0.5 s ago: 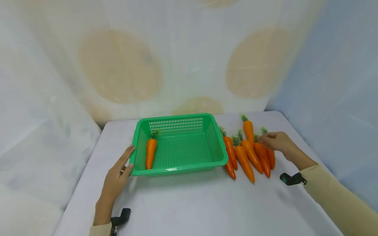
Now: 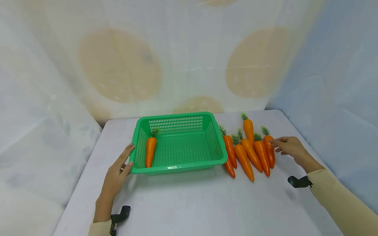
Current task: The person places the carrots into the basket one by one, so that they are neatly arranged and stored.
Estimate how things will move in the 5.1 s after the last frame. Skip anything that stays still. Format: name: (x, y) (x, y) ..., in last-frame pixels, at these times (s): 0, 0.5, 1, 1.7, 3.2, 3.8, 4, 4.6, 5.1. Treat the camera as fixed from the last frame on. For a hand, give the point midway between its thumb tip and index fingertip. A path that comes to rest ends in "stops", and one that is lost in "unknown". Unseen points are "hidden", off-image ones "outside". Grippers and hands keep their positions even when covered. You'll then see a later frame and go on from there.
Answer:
orange toy carrot: (270, 149) (270, 149) (272, 149) (258, 133) (180, 139) (167, 145) (165, 146) (162, 148) (161, 149)
right hand: (272, 142) (275, 146) (276, 146) (261, 132) (182, 138) (169, 145) (167, 146) (164, 146) (163, 150)

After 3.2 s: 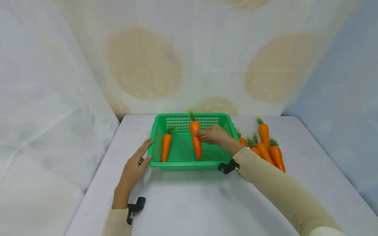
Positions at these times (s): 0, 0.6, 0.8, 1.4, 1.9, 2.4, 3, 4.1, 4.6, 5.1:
orange toy carrot: (196, 138) (183, 143) (181, 144) (177, 145) (176, 146) (179, 147) stops
right hand: (197, 137) (185, 143) (182, 144) (179, 144) (178, 148) (184, 146) (205, 138) (269, 143) (283, 148) (283, 158)

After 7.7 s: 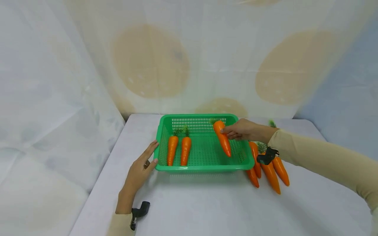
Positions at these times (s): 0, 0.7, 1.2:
orange toy carrot: (223, 136) (205, 144) (201, 147)
right hand: (223, 134) (206, 142) (203, 145)

